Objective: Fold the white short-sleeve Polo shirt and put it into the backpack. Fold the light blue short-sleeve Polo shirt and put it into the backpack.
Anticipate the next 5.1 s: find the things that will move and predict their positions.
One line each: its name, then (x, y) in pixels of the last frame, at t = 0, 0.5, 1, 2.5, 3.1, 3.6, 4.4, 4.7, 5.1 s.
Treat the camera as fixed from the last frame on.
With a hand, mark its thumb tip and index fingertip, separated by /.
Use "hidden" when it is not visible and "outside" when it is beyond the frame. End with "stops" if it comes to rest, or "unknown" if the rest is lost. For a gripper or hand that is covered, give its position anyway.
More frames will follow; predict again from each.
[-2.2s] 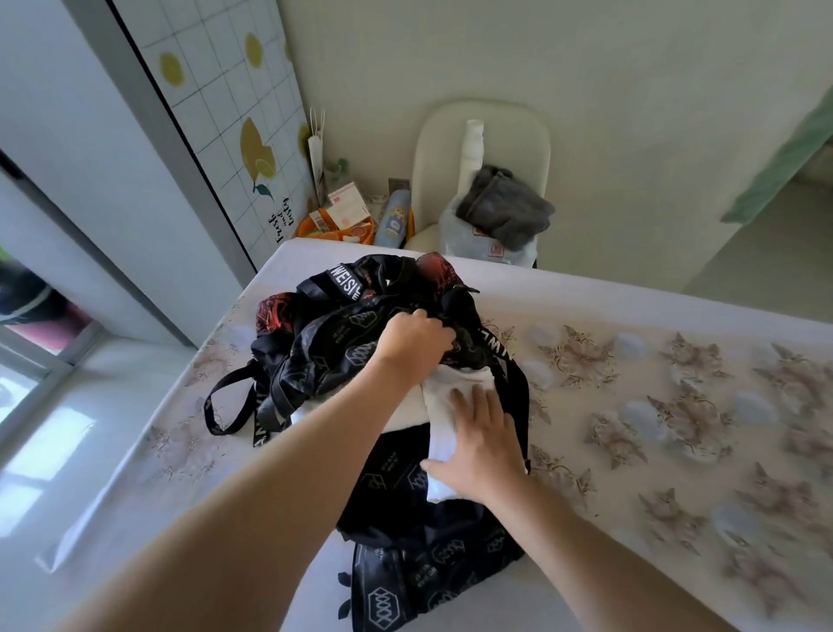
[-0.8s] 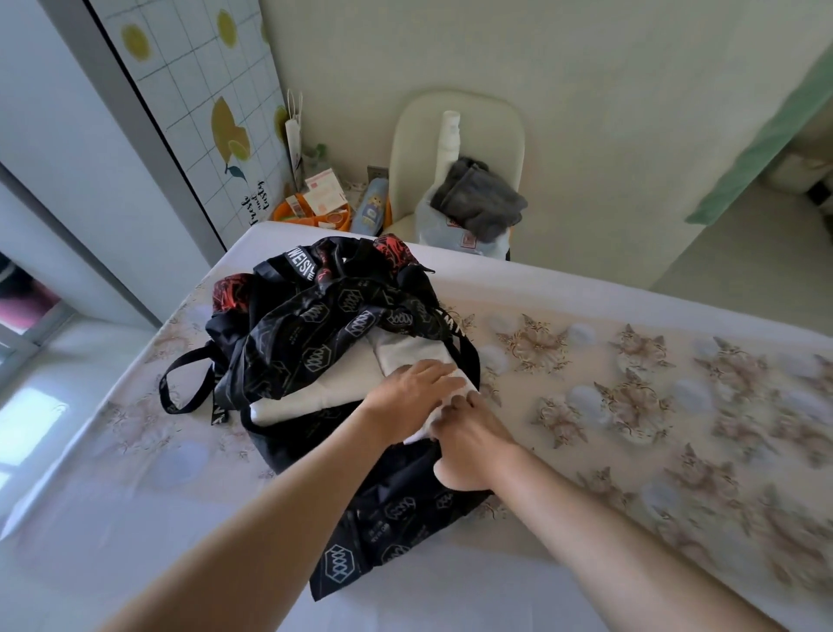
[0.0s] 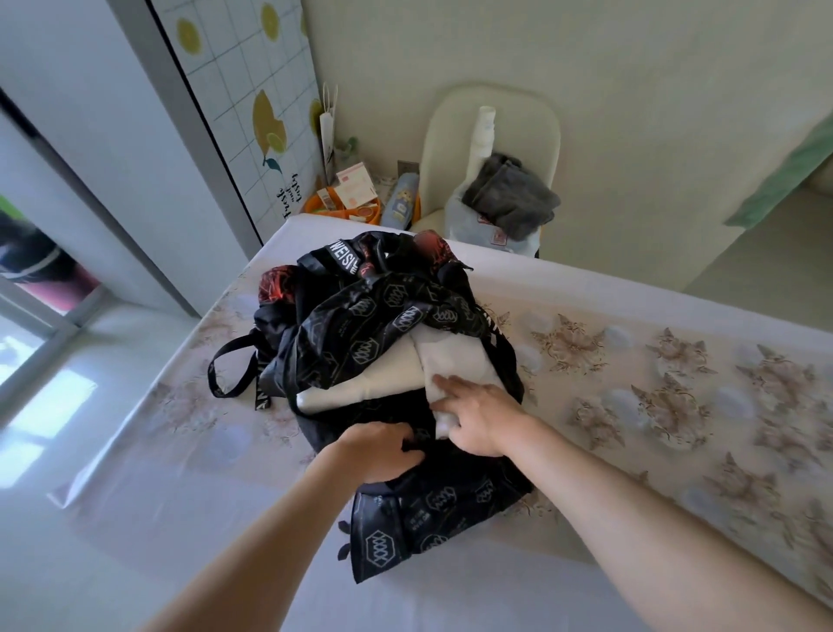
black patterned backpack: (391, 397) (389, 401) (488, 397) stops
left hand: (422, 453)/(411, 442) (444, 408)/(446, 408) outside outside unknown
right hand: (450, 418)/(430, 403) (464, 407)/(458, 397) outside outside unknown

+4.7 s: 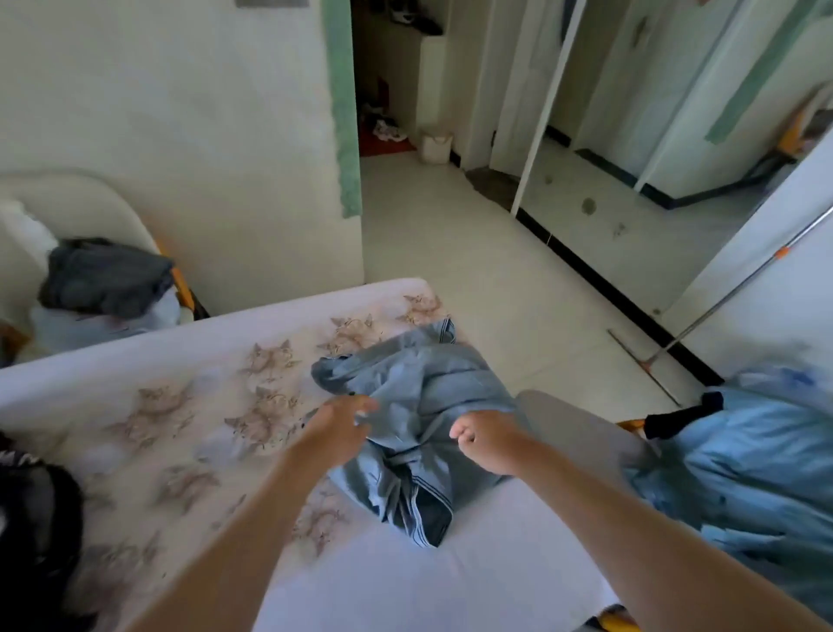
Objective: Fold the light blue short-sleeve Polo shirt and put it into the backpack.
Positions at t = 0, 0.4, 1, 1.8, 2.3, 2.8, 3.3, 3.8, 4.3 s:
light blue polo shirt: (416, 424) (421, 409) (405, 410) (298, 539) (309, 535) (291, 545) (288, 565) (284, 567) (232, 512)
left hand: (361, 423)/(375, 406) (390, 484)/(401, 453) (297, 452)/(314, 453) (283, 512)/(294, 469) (276, 542)/(280, 550) (180, 489)/(184, 481) (189, 492)/(184, 485) (162, 476)/(166, 485) (49, 411)/(68, 375)
right hand: (467, 439)/(453, 435) (441, 472)/(443, 465) (416, 452)/(419, 450) (343, 451)/(331, 449) (370, 422)/(358, 428) (294, 426)/(288, 387) (290, 465)/(295, 464) (298, 431)/(304, 423) (279, 325)/(264, 303)

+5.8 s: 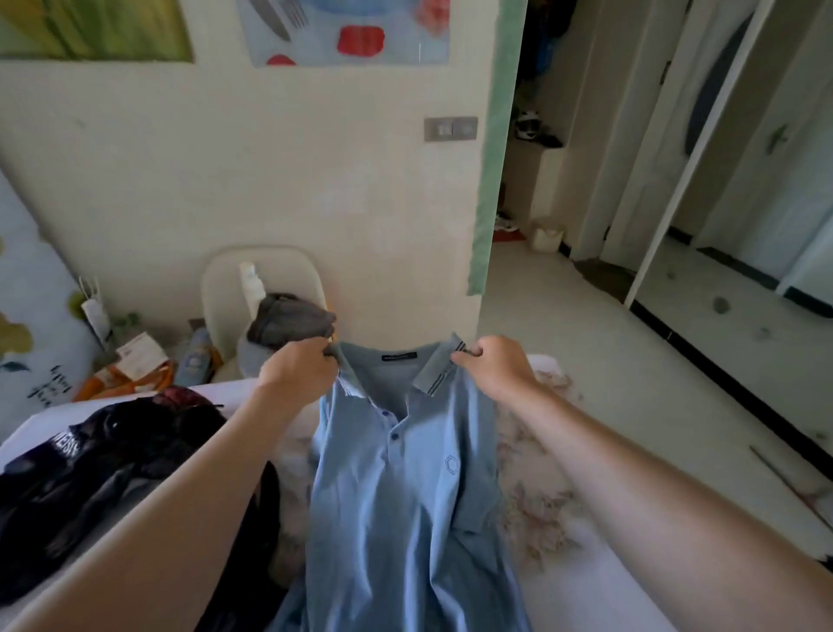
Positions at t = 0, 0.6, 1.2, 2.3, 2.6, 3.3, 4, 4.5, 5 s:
light blue polo shirt: (404, 502) (408, 509) (430, 504) (421, 505) (416, 498) (397, 518) (397, 536) (406, 560) (419, 574)
left hand: (324, 354)/(325, 359) (413, 450)/(416, 430) (453, 462)/(452, 434) (378, 463)/(371, 451) (339, 440)/(344, 436) (350, 509)/(336, 475) outside outside outside
right hand: (451, 352)/(480, 370) (475, 442)/(477, 438) (512, 430)/(505, 398) (385, 454)/(386, 429) (398, 405)/(405, 419) (410, 481)/(423, 452) outside/(452, 620) (522, 628)/(503, 594) outside

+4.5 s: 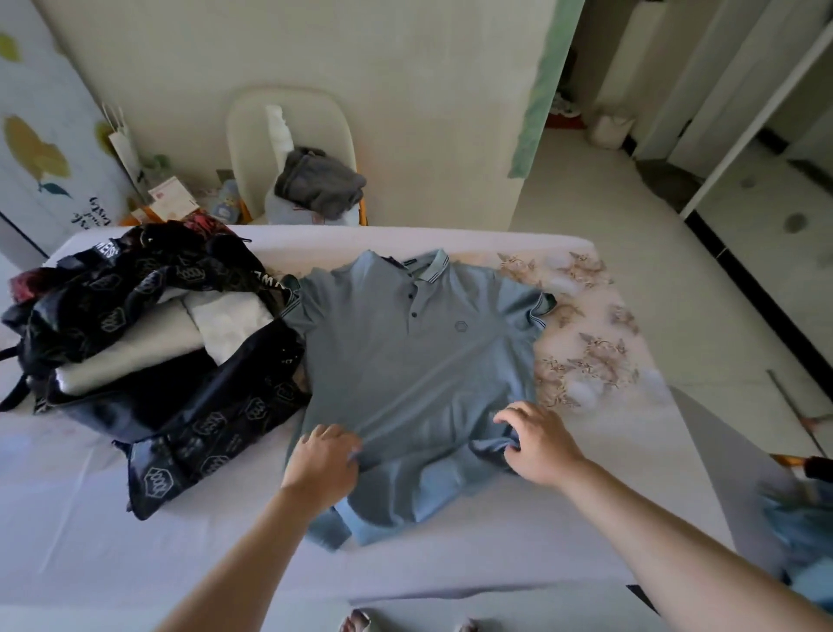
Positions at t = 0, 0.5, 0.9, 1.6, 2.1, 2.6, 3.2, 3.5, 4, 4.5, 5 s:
light blue polo shirt: (414, 388) (425, 401) (450, 380) (443, 367) (441, 356) (440, 353) (465, 370) (467, 369) (467, 382) (458, 388) (463, 389)
left hand: (354, 457)/(360, 454) (396, 509)/(410, 504) (399, 356)/(409, 346) (421, 377)/(425, 377) (339, 322)/(335, 306) (426, 399)/(425, 399) (380, 444)/(368, 444) (335, 440)/(345, 433) (395, 424)/(397, 409) (341, 352)/(349, 349) (372, 353)/(385, 331)
right hand: (511, 448)/(499, 424) (532, 461)/(531, 465) (537, 336)/(533, 330) (510, 355)/(485, 341) (514, 305)/(525, 278) (523, 412)/(502, 401) (482, 448)/(456, 423) (487, 430)/(465, 425) (467, 385)/(459, 387) (449, 314)/(445, 316) (486, 354)/(465, 338)

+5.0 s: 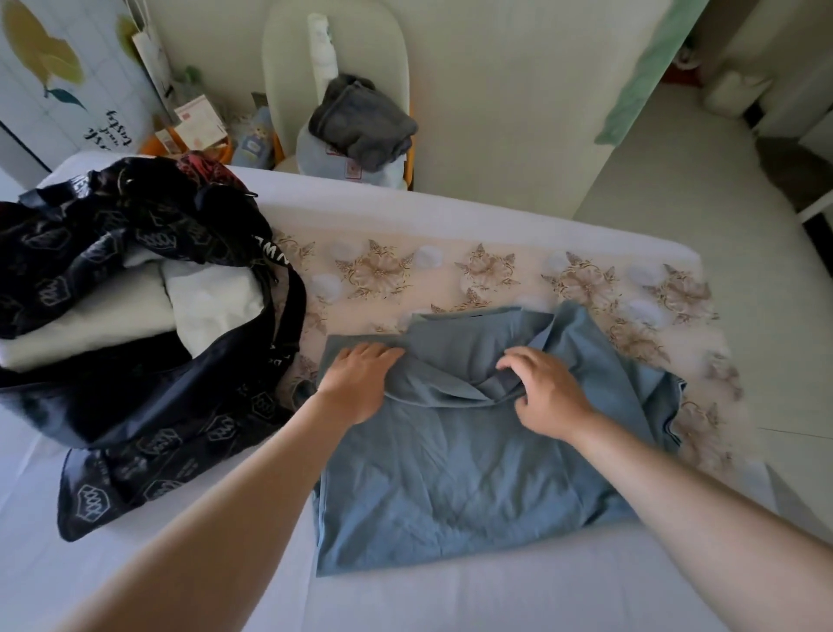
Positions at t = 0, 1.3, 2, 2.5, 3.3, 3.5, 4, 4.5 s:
light blue polo shirt: (488, 437) (484, 427) (477, 445) (477, 458) (477, 458) (486, 456) (520, 441) (534, 473)
left hand: (380, 372)/(401, 344) (409, 457)/(405, 421) (485, 557)/(487, 468) (432, 556)/(439, 502) (597, 474)/(615, 454) (635, 475)/(655, 445) (706, 459)/(727, 436) (663, 404)/(692, 423)
right hand: (526, 398)/(503, 371) (481, 430)/(485, 388) (651, 507)/(653, 508) (569, 549)/(538, 482) (682, 493)/(688, 479) (677, 499)/(674, 499) (704, 525)/(709, 528) (688, 507)/(692, 508)

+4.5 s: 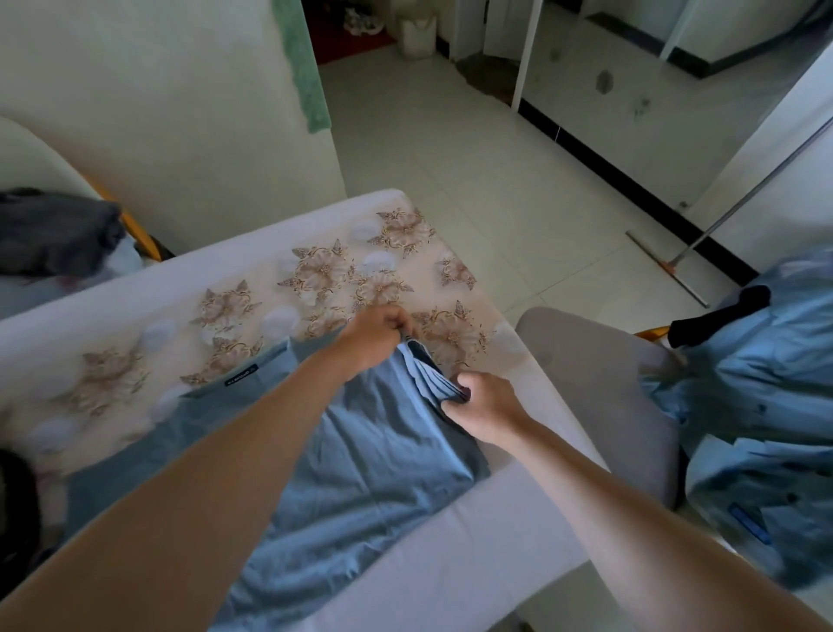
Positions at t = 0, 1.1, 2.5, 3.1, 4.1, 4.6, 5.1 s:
light blue polo shirt: (299, 476) (275, 483) (220, 521) (198, 560) (250, 520) (223, 550) (252, 517)
left hand: (390, 337)/(408, 341) (369, 368)/(403, 352) (228, 444)/(217, 406) (325, 586)/(295, 510) outside outside outside/(126, 631)
right hand: (449, 404)/(455, 401) (415, 426)/(422, 407) (324, 507)/(290, 460) (367, 540)/(381, 536) (60, 571)/(12, 564) (114, 501)/(105, 535) (119, 543)/(77, 571)

